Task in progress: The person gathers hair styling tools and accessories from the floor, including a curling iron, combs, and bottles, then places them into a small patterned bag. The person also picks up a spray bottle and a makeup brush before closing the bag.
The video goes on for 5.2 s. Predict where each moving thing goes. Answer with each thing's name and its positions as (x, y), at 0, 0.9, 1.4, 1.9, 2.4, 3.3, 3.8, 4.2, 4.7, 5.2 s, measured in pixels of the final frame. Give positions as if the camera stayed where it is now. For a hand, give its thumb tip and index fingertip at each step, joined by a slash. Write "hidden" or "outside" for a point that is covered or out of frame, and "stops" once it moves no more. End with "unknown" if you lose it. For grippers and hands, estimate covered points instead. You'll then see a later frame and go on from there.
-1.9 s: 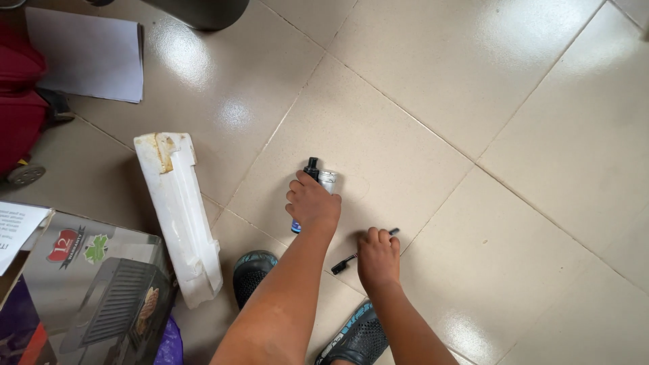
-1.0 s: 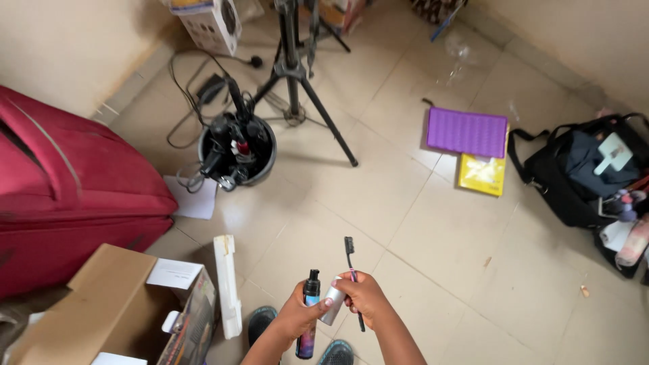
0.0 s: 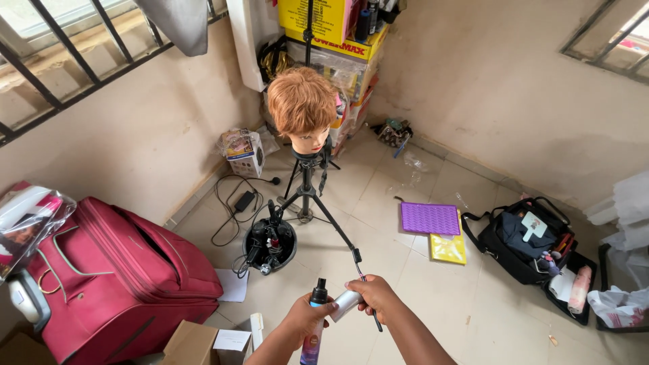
black pump bottle with colorful label: (314, 324) (417, 224) (413, 155) (430, 126) (439, 123) (412, 118) (408, 142) (403, 169) (405, 181) (407, 183)
small silver tube: (345, 303) (443, 211) (432, 146) (445, 119) (430, 115) (412, 111) (408, 136) (403, 163) (406, 174) (409, 177)
thin black edge brush: (367, 291) (466, 202) (452, 141) (458, 113) (455, 110) (413, 131) (410, 152) (415, 180) (425, 201) (421, 203)
small polka-dot bag: (393, 133) (393, 133) (393, 133) (393, 133) (393, 133) (393, 133) (411, 146) (415, 161) (413, 171) (417, 162)
blue tail comb: (400, 148) (400, 148) (400, 148) (400, 148) (400, 148) (400, 148) (408, 163) (415, 176) (416, 173) hidden
left hand: (335, 305)/(331, 304) (424, 210)/(418, 208) (417, 143)/(416, 147) (436, 116)/(433, 119) (452, 119)/(448, 119) (415, 112)/(410, 112) (411, 137)/(407, 138) (406, 163)/(402, 164) (410, 175)/(404, 176) (412, 177)/(407, 179)
right hand: (348, 285)/(354, 289) (454, 205)/(449, 200) (440, 141)/(439, 142) (450, 113)/(447, 115) (450, 111)/(447, 114) (411, 131)/(410, 134) (411, 154)/(411, 155) (417, 181)/(414, 180) (423, 197)/(422, 199) (420, 200)/(418, 202)

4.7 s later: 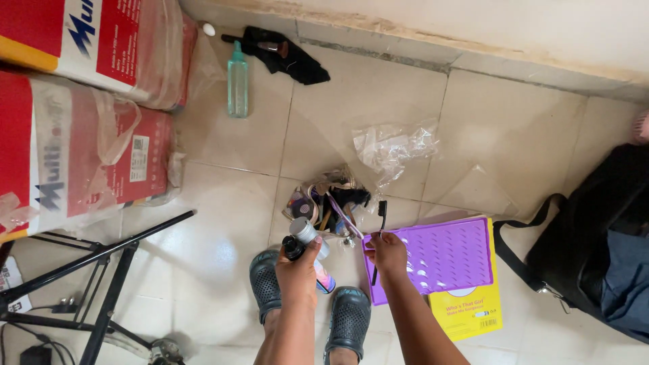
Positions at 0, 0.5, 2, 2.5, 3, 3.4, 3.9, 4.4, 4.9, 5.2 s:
black pump bottle with colorful label: (311, 267) (320, 262) (313, 256) (309, 252) (318, 253) (337, 266) (319, 265) (322, 262) (320, 265) (326, 262)
small silver tube: (308, 236) (320, 236) (301, 230) (299, 225) (310, 227) (346, 241) (316, 235) (319, 233) (315, 235) (323, 236)
thin black edge brush: (378, 243) (371, 236) (338, 216) hidden hidden hidden hidden hidden hidden hidden
small polka-dot bag: (327, 206) (324, 201) (324, 201) (324, 201) (324, 201) (324, 201) (324, 201) (312, 204) stops
blue tail comb: (336, 211) hidden hidden hidden (351, 247) (369, 264) (393, 287) (374, 257) (369, 264) hidden
left hand: (318, 241)/(306, 235) (326, 240)/(316, 233) (308, 229)/(298, 226) (305, 225)/(295, 222) (315, 227)/(306, 223) (343, 242)/(343, 236) (314, 232)/(310, 231) (321, 230)/(318, 227) (316, 229)/(313, 231) (322, 232)/(320, 237)
right hand: (373, 234)/(372, 235) (368, 229)/(365, 230) (339, 214)/(340, 223) (379, 200)/(382, 196) (356, 230)/(346, 240) (347, 259)/(342, 254) (374, 222)/(372, 224) (358, 191)/(362, 193) (354, 192)/(359, 193) (349, 194)/(357, 200)

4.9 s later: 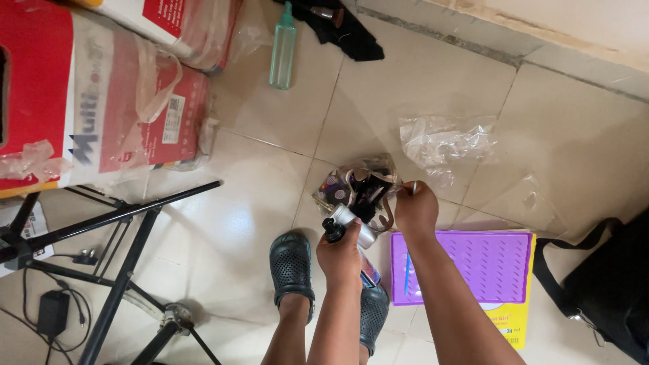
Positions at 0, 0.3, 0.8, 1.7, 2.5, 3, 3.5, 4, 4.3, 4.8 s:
black pump bottle with colorful label: (357, 258) (363, 255) (365, 256) (365, 254) (381, 255) (371, 247) (321, 218) (335, 229) (338, 226) (370, 214)
small silver tube: (354, 226) (361, 228) (358, 227) (360, 225) (376, 220) (358, 215) (327, 201) (386, 195) (383, 204) hidden
blue tail comb: (409, 264) hidden hidden hidden (425, 190) (408, 207) (393, 223) (378, 238) stops
left hand: (357, 219)/(352, 221) (362, 224)/(358, 229) (362, 222)/(362, 228) (362, 219)/(361, 223) (373, 219)/(372, 213) (353, 214)/(356, 207) (348, 208)/(334, 208) (327, 204)/(321, 203) (325, 204)/(324, 206) (338, 218)/(363, 205)
right hand: (398, 186)/(403, 188) (395, 187)/(401, 194) (386, 194)/(396, 187) (398, 192)/(399, 191) (437, 160)/(435, 146) (392, 209)/(377, 201) (395, 193)/(392, 182) (384, 208)/(392, 187) (383, 210)/(380, 182) (383, 214)/(373, 195)

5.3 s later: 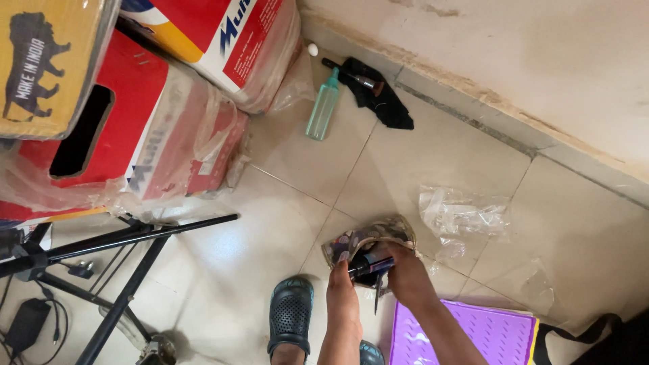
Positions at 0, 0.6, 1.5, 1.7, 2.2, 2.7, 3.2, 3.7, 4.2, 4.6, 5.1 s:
small polka-dot bag: (368, 248) (375, 240) hidden hidden (362, 174) stops
teal translucent spray bottle: (322, 106) (322, 106) (322, 106) (322, 106) (322, 106) (322, 106) (326, 103) (338, 105) (400, 162) (422, 245) outside
black cloth cap: (378, 95) (378, 95) (378, 95) (352, 128) (356, 133) (337, 133) (336, 151) (337, 157) (396, 194) (414, 226) (422, 255)
makeup brush with black handle: (355, 76) (355, 76) (339, 78) (351, 88) (324, 90) (302, 101) (308, 128) (323, 116) (384, 156) (429, 207) outside
left hand: (340, 260)/(344, 259) (331, 232)/(340, 225) (322, 109)/(344, 113) (333, 124)/(332, 128) (328, 105)/(322, 105) (306, 115)/(299, 112) (317, 116)/(318, 125) (339, 121)/(330, 131) (382, 145)/(389, 152) (418, 214)/(417, 201) (426, 341)/(425, 328)
right hand: (397, 270)/(382, 247) (403, 218)/(396, 212) (350, 112)/(354, 117) (358, 118)/(359, 121) (352, 109)/(357, 110) (354, 117)/(349, 116) (329, 126)/(335, 139) (329, 136)/(328, 142) (390, 187)/(391, 164) (403, 256)/(424, 240) outside/(437, 350)

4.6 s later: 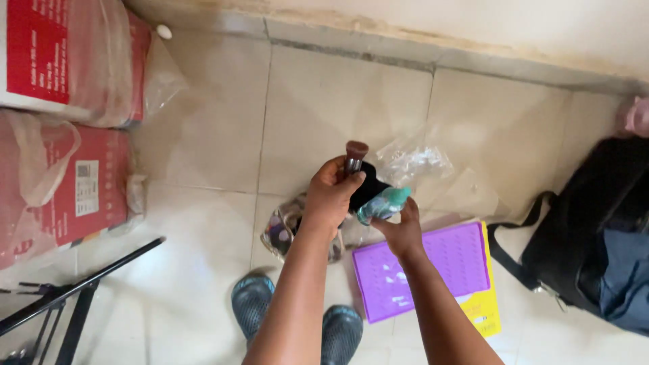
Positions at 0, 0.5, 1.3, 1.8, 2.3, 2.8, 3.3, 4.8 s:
small polka-dot bag: (294, 229) (294, 229) (294, 229) (294, 229) (294, 229) (294, 229) (320, 242) (309, 225)
teal translucent spray bottle: (383, 205) (453, 331) outside outside outside hidden hidden hidden
black cloth cap: (367, 188) (383, 217) (383, 217) (383, 217) (383, 217) (383, 217) (383, 217) (378, 240)
makeup brush with black handle: (353, 170) (435, 354) outside outside outside (395, 331) hidden hidden
left hand: (362, 176)/(358, 160) (414, 307)/(410, 292) outside outside (467, 333)/(460, 308) (299, 230)/(308, 225) (331, 247)/(333, 256) (356, 221)/(351, 214)
right hand: (372, 220)/(389, 195) (421, 332)/(431, 308) outside outside/(629, 346) (486, 346)/(486, 316) (347, 272)/(356, 253) (328, 275)/(327, 270) (400, 256)/(396, 252)

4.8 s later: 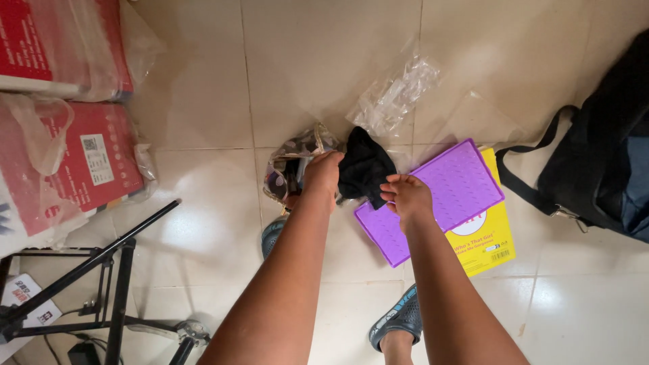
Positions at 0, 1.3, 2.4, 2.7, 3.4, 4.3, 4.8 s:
black pump bottle with colorful label: hidden (273, 226) (278, 217) (285, 214) outside hidden hidden
small polka-dot bag: (299, 167) (317, 230) (305, 255) (303, 233) outside hidden hidden
blue tail comb: hidden (248, 234) (260, 205) (267, 194) outside hidden hidden
black cloth cap: (364, 167) (360, 193) (349, 195) (348, 204) outside hidden hidden
makeup brush with black handle: hidden (254, 208) (282, 195) (289, 183) (437, 316) hidden hidden
left hand: (340, 154)/(338, 151) (315, 242)/(301, 235) (310, 251)/(301, 237) (314, 259)/(310, 236) outside unknown
right hand: (391, 182)/(387, 179) (358, 208)/(357, 207) (324, 215)/(318, 209) (356, 204)/(353, 203) (640, 268)/(578, 257) unknown

